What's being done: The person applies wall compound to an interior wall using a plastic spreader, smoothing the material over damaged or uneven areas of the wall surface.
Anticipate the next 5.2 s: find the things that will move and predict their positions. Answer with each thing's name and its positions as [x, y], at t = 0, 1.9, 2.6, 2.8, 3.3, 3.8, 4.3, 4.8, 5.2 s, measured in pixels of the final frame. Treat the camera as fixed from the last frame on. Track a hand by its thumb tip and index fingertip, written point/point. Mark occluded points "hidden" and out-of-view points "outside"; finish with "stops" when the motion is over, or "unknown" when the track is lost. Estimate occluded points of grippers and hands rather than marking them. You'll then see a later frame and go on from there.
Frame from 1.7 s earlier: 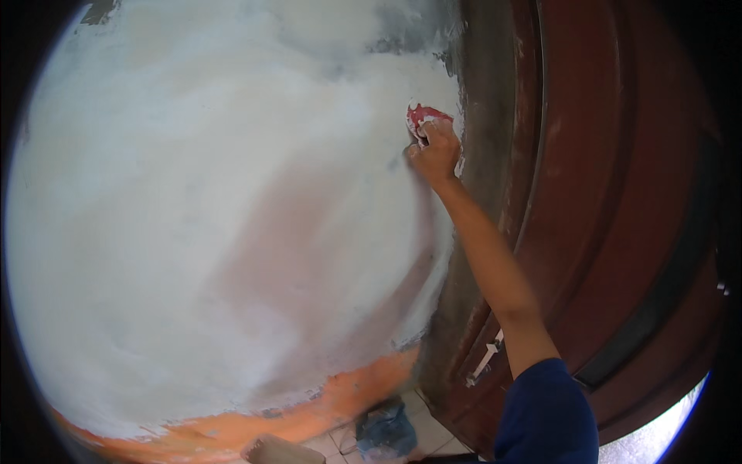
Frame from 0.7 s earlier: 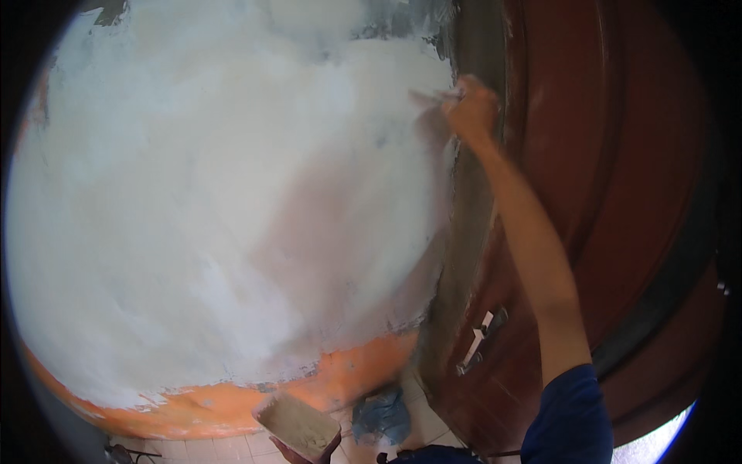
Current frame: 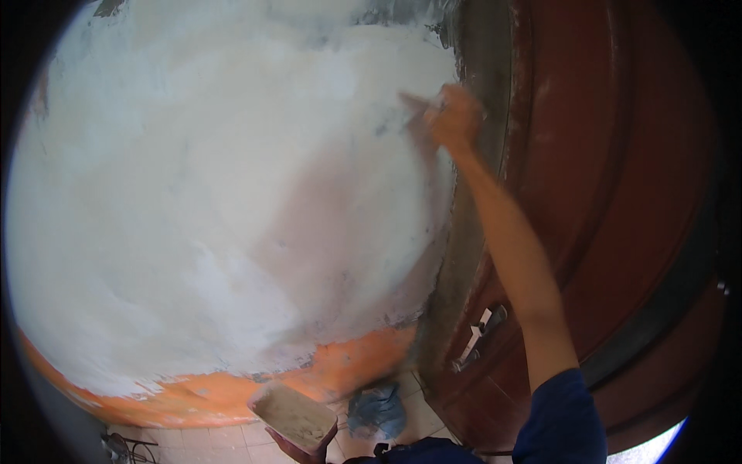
red plastic spreader: [431, 104] [365, 82] [353, 3] outside [340, 123] [333, 41] outside [336, 103] [345, 102]
rectangular plastic tub of wall compound: [294, 418] [295, 438] [292, 439] [292, 448] [297, 440] [291, 443] [296, 435] stops
left hand: [271, 432]/[284, 408] [276, 454]/[285, 431] [274, 455]/[279, 430] [275, 463]/[282, 440] [276, 456]/[284, 433] [273, 461]/[278, 435] [274, 451]/[281, 428] [277, 449]/[284, 427] [282, 454]/[285, 431]
right hand: [433, 106]/[441, 96] [370, 68]/[379, 56] outside [353, 3]/outside [348, 142]/[340, 127] [323, 74]/[317, 56] [355, 24]/[344, 7] [351, 108]/[340, 92] [342, 125]/[336, 109]

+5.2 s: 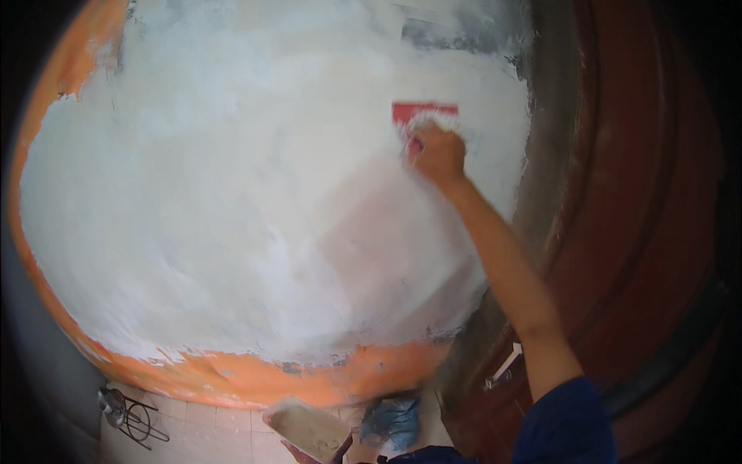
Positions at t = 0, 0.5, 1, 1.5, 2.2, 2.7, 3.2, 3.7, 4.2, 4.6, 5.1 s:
red plastic spreader: [423, 122] [439, 78] [445, 89] [411, 174] [410, 182] [424, 139] [461, 162] [426, 250] [446, 180] [414, 284] [444, 237]
rectangular plastic tub of wall compound: [308, 432] [311, 431] [311, 427] [315, 422] [313, 430] [309, 432] [316, 435] [318, 433] [317, 433] [324, 421] [326, 426]
left hand: [287, 445]/[296, 423] [285, 442]/[298, 419] [285, 438]/[298, 419] [312, 431]/[299, 412] [291, 442]/[305, 421] [286, 442]/[300, 420] [293, 445]/[304, 424] [298, 442]/[307, 422] [293, 441]/[306, 420] [299, 428]/[314, 411] [314, 436]/[310, 415]
right hand: [417, 142]/[414, 127] [445, 86]/[447, 77] [443, 114]/[446, 94] [410, 201]/[405, 179] [412, 188]/[409, 178] [415, 170]/[417, 145] [465, 168]/[469, 154] [420, 276]/[419, 261] [435, 216]/[436, 198] [423, 288]/[419, 276] [436, 260]/[436, 247]

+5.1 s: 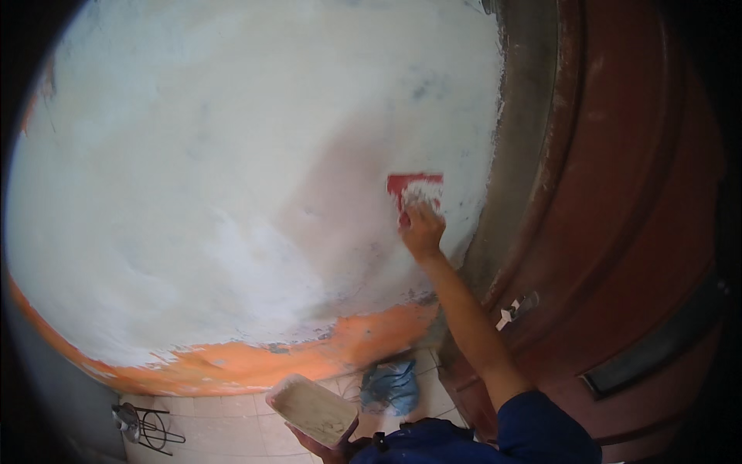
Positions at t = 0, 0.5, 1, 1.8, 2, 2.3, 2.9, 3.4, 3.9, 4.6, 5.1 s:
red plastic spreader: [414, 193] [475, 153] [473, 112] [481, 95] [456, 152] [439, 227] [419, 220] [464, 179] [466, 183] [396, 389] [358, 425]
rectangular plastic tub of wall compound: [313, 412] [311, 407] [314, 393] [310, 405] [305, 406] [305, 411] [301, 416] [306, 422] [307, 416] [352, 409] [349, 429]
left hand: [301, 425]/[296, 402] [289, 418]/[300, 396] [293, 406]/[303, 386] [292, 415]/[299, 395] [285, 419]/[293, 396] [286, 421]/[293, 401] [285, 426]/[291, 407] [301, 434]/[293, 416] [287, 428]/[299, 406] [311, 422]/[331, 395] [321, 438]/[344, 415]
right hand: [407, 219]/[406, 205] [495, 155]/[496, 152] [454, 137]/[464, 114] [471, 128]/[479, 105] [442, 174]/[450, 161] [437, 242]/[442, 229] [415, 242]/[418, 220] [454, 194]/[461, 187] [454, 209]/[464, 193] [407, 392]/[405, 371] [373, 429]/[372, 407]

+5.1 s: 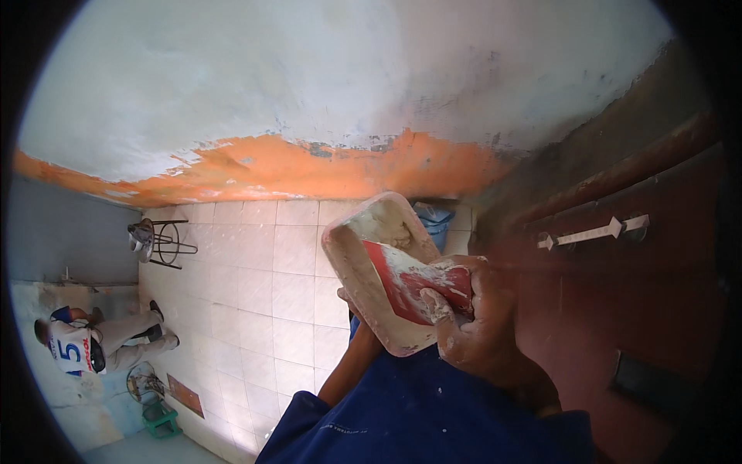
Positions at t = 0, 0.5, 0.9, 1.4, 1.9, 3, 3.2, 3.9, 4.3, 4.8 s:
red plastic spreader: [415, 284] [410, 286] [398, 281] [386, 274] [378, 261] [449, 265] [464, 251] [518, 199] [574, 88] outside
rectangular plastic tub of wall compound: [384, 273] [388, 276] [395, 278] [387, 278] [395, 278] [404, 258] [406, 255] [406, 256] [389, 255] [376, 249]
right hand: [433, 299]/[444, 264] [417, 297]/[431, 252] [406, 303]/[414, 251] [396, 283]/[401, 245] [389, 272]/[393, 238] [472, 258]/[468, 242] [487, 254]/[482, 233] [540, 215]/[539, 191] [590, 111]/[594, 96] outside

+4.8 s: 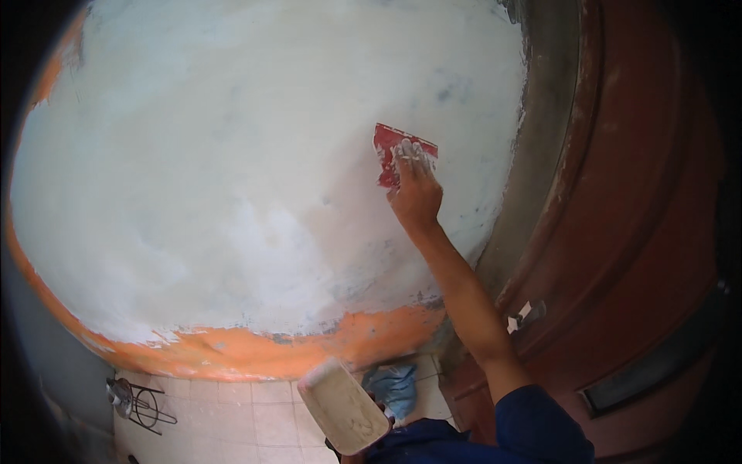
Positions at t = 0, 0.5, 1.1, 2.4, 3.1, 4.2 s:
red plastic spreader: [403, 153] [398, 188] [398, 189] [399, 189] [399, 176] [395, 212]
rectangular plastic tub of wall compound: [343, 406] [346, 404] [328, 418] [316, 419] [320, 415] [323, 413]
left hand: [340, 407]/[359, 400] [340, 405]/[362, 389] [325, 414]/[348, 401] [309, 416]/[329, 398] [310, 416]/[327, 395] [311, 416]/[333, 399]
right hand: [403, 180]/[400, 149] [388, 208]/[387, 188] [387, 212]/[389, 192] [394, 207]/[392, 188] [393, 200]/[390, 186] [406, 217]/[404, 204]

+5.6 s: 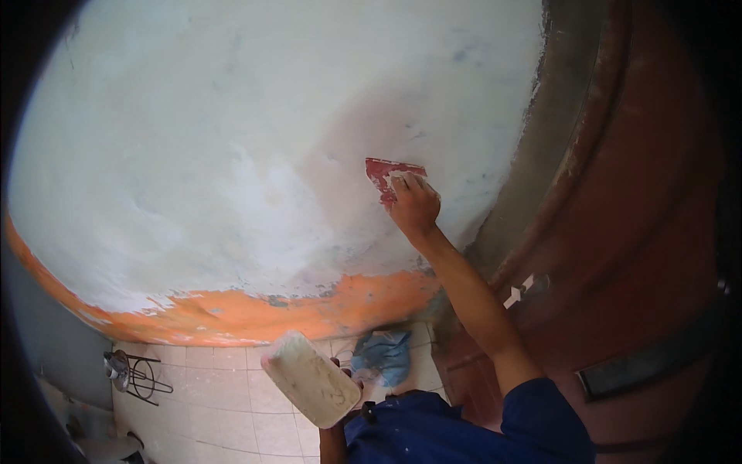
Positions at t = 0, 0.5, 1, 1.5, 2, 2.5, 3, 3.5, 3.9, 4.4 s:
red plastic spreader: [394, 179] [409, 117] [419, 120] [381, 207] [393, 151] [430, 122] [390, 206] [372, 195] [435, 132] [399, 199]
rectangular plastic tub of wall compound: [311, 379] [312, 382] [306, 387] [310, 380] [302, 385] [300, 393] [298, 388] [301, 386] [295, 392] [294, 383]
left hand: [302, 379]/[320, 360] [301, 385]/[319, 365] [299, 387]/[319, 368] [302, 382]/[320, 364] [293, 387]/[312, 366] [291, 396]/[306, 376] [287, 395]/[303, 373] [292, 389]/[306, 371] [285, 396]/[303, 374] [289, 387]/[308, 369]
right hand: [393, 190]/[394, 182] [406, 140]/[407, 131] [418, 141]/[422, 132] [387, 209]/[387, 203] [391, 168]/[390, 160] [429, 150]/[429, 139] [398, 215]/[397, 205] [369, 203]/[371, 195] [430, 160]/[432, 149] [402, 214]/[406, 204]

